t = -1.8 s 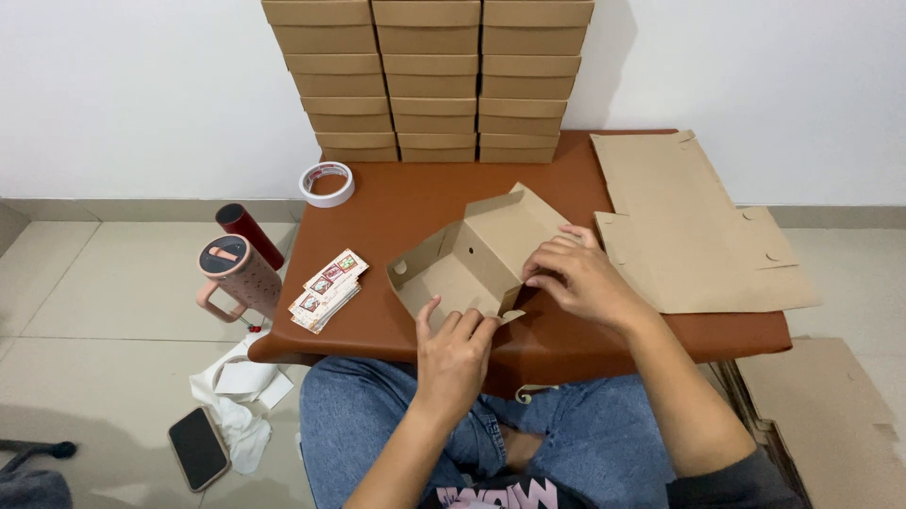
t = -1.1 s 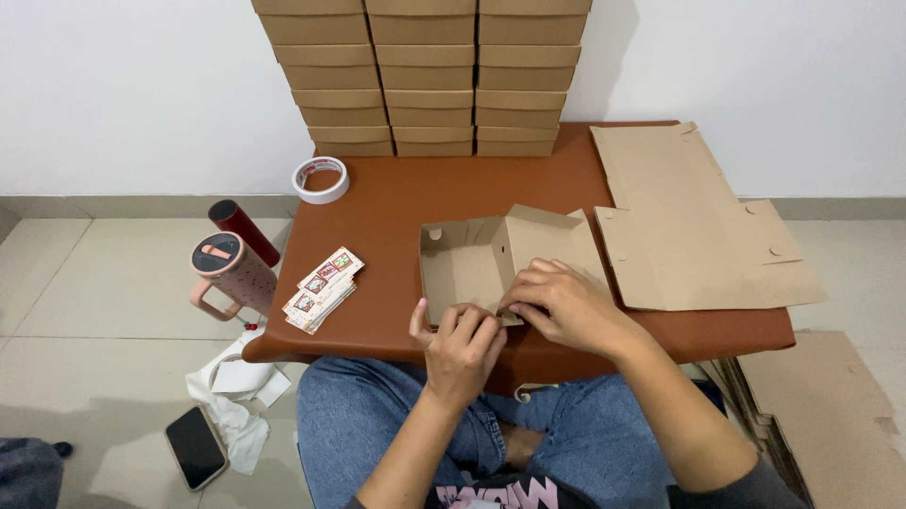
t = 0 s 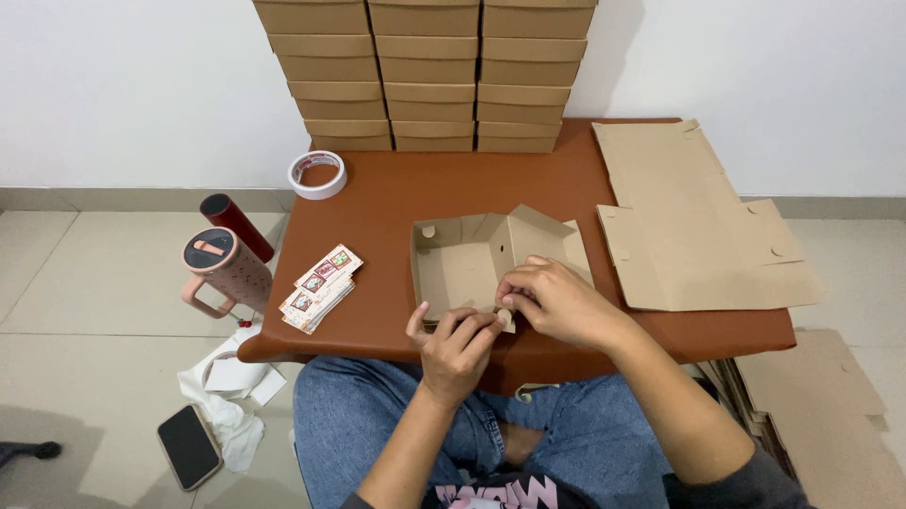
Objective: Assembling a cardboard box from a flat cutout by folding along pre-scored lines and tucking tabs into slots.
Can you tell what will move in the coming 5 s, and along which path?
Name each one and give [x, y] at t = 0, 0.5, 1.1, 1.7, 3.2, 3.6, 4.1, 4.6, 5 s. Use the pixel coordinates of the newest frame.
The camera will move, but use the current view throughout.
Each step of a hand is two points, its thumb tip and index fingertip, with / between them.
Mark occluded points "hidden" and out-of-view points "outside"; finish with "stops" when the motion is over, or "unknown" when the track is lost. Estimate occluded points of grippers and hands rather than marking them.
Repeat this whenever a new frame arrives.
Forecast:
brown cardboard box with hinged lid: [501, 262] [503, 263] [491, 264] [482, 262] [514, 252] [516, 250] [518, 254] [514, 250] [510, 253]
left hand: [493, 318]/[497, 331] [498, 319]/[497, 335] [497, 324]/[498, 312] [499, 309]/[493, 298] [504, 281]/[497, 281] [506, 286]/[501, 282] [513, 282]/[512, 284] [513, 288]/[517, 285] [496, 304]/[496, 287]
right hand: [506, 301]/[511, 307] [504, 304]/[505, 310] [510, 307]/[506, 315] [513, 312]/[506, 302] [515, 311]/[517, 312] [514, 310]/[518, 319] [513, 306]/[516, 315] [522, 303]/[523, 302] [519, 286]/[508, 285]

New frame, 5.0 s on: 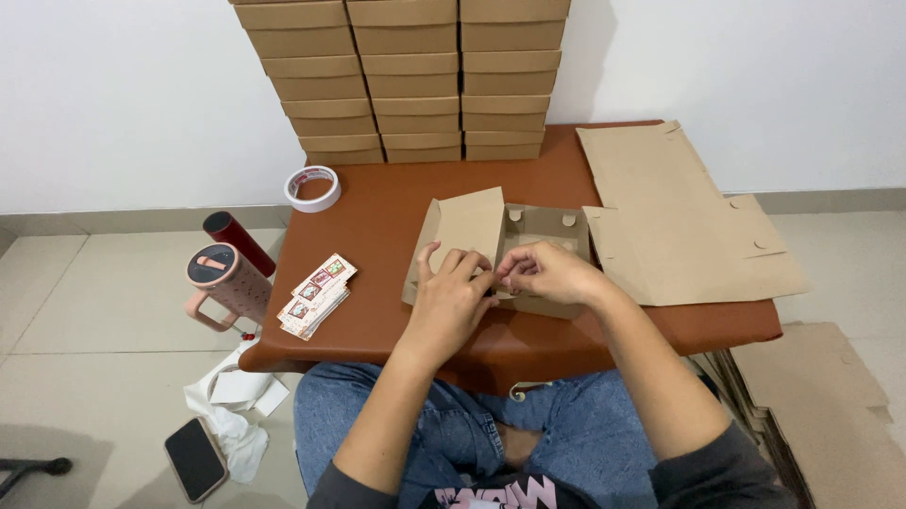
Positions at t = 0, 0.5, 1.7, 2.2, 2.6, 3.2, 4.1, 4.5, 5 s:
left hand: [490, 302]/[489, 285] [500, 292]/[492, 287] [459, 341]/[462, 340] [439, 325]/[441, 325] [435, 316]/[432, 319] [447, 329]/[445, 329] [451, 321]/[455, 320] [452, 336]/[454, 322] [465, 355]/[465, 318]
right hand: [511, 283]/[500, 283] [516, 285]/[502, 292] [477, 325]/[475, 330] [476, 328]/[475, 333] [467, 334]/[467, 341] [453, 343]/[461, 350] [452, 333]/[458, 342] [459, 328]/[465, 341] [463, 330]/[465, 342]

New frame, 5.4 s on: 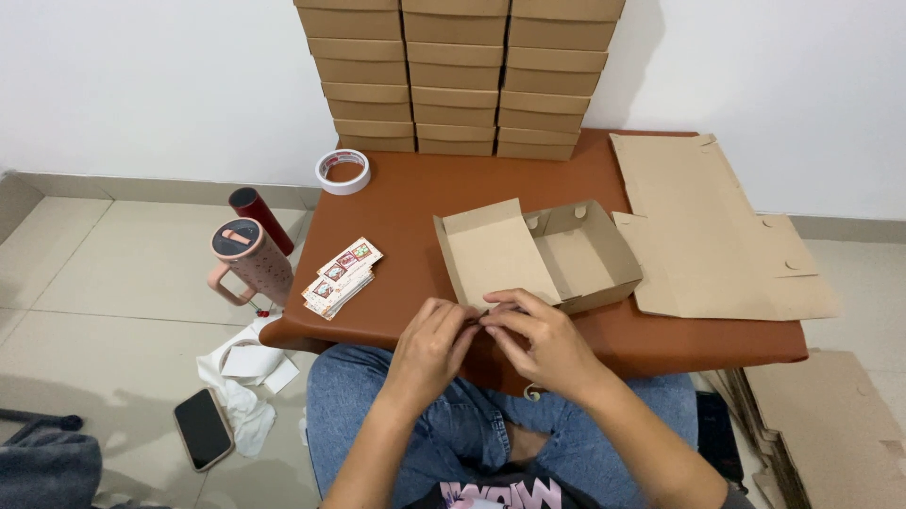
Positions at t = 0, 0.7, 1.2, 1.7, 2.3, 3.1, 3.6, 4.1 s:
left hand: [473, 330]/[479, 319] [472, 326]/[474, 318] [467, 315]/[466, 316] [470, 313]/[469, 315] [475, 321]/[478, 318] [472, 316]/[471, 315] [477, 314]/[476, 321] [484, 314]/[477, 319]

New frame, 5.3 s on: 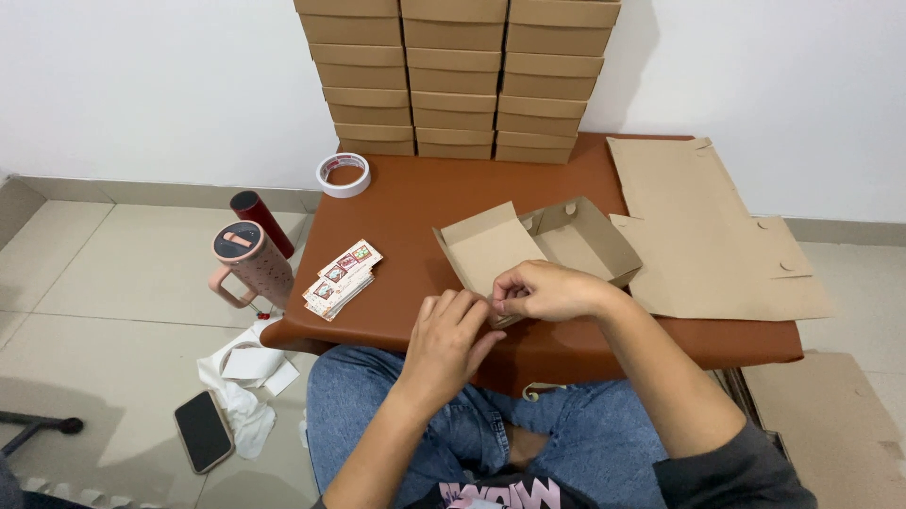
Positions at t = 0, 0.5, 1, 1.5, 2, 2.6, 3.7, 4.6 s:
brown cardboard box with hinged lid: [535, 254] [537, 257] [529, 292] [524, 268] [512, 268] [513, 265] [503, 265] [505, 262]
left hand: [499, 335]/[488, 324] [502, 320]/[493, 326] [451, 363]/[479, 344] [585, 328]/[583, 329] [579, 314]/[576, 318] [576, 314]/[577, 315] [581, 328]/[580, 330] [580, 316]/[569, 324]
right hand: [501, 310]/[506, 319] [512, 325]/[510, 321] [580, 371]/[587, 381] [605, 354]/[598, 320] [593, 332]/[588, 329] [610, 326]/[611, 322] [589, 312]/[587, 315] [578, 309]/[575, 321]

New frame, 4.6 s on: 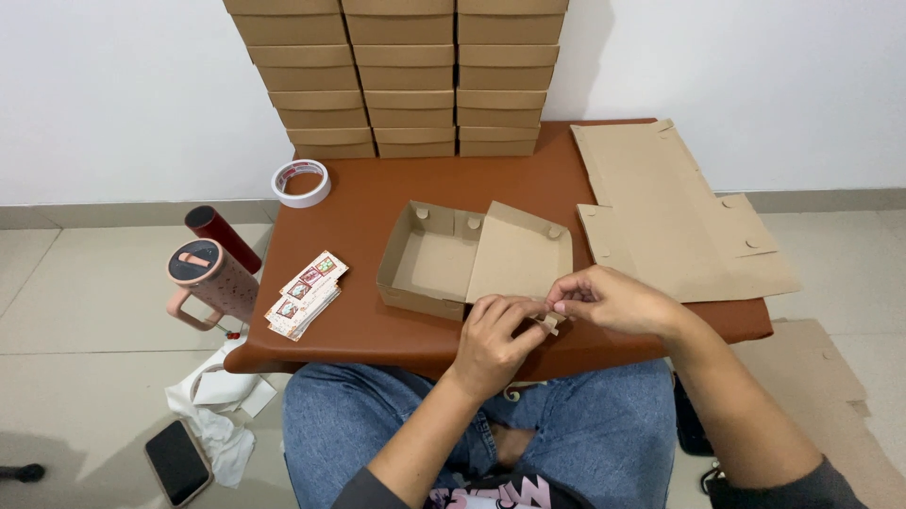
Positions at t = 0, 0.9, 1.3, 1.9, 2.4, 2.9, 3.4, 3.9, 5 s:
brown cardboard box with hinged lid: [476, 264] [474, 261] [499, 259] [492, 254] [493, 249] stops
single printed card: [314, 276] [314, 276] [314, 276] [314, 276] [312, 280] [316, 275] [376, 314] [499, 268] [481, 271]
left hand: [552, 321]/[542, 329] [553, 298]/[544, 290] [464, 382]/[457, 315] [421, 314]/[415, 297] [311, 336]/[255, 288] [305, 319]/[265, 291] [342, 327]/[342, 333] [448, 272]/[446, 256] [441, 192]/[427, 205]
right hand: [551, 311]/[549, 323] [570, 313]/[555, 299] [598, 226]/[587, 228] [517, 327]/[519, 299] [322, 277]/[336, 240] [329, 270]/[329, 273] [396, 328]/[406, 277] [515, 296]/[513, 249] [536, 204]/[545, 195]

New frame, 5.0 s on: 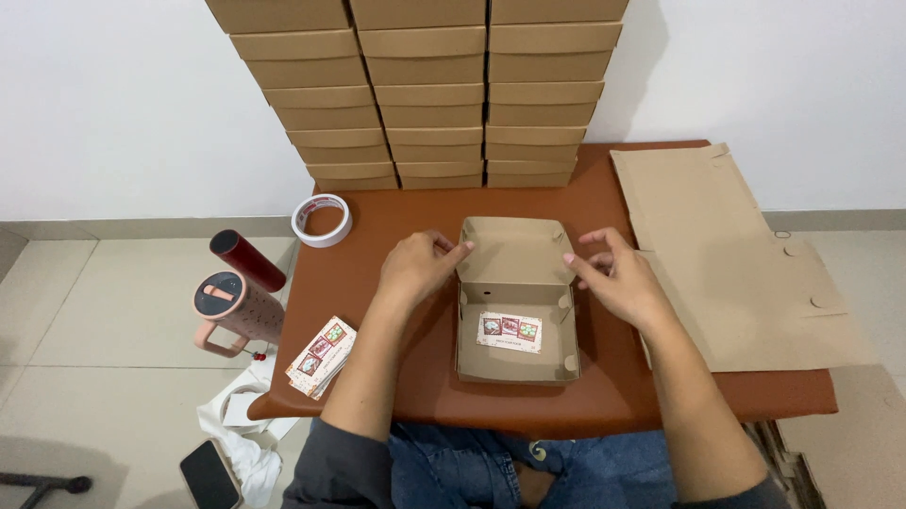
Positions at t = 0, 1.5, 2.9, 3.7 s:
brown cardboard box with hinged lid: [517, 300] [517, 334] [517, 331] [525, 336]
flat cardboard cutout: [719, 269] [719, 269] [752, 310] [758, 339]
left hand: [467, 246]/[452, 254] [465, 383]/[474, 361] [471, 385]/[475, 360] [484, 394]/[445, 338]
right hand: [572, 262]/[581, 246] [586, 381]/[572, 351] [664, 369]/[659, 337] [614, 412]/[632, 346]

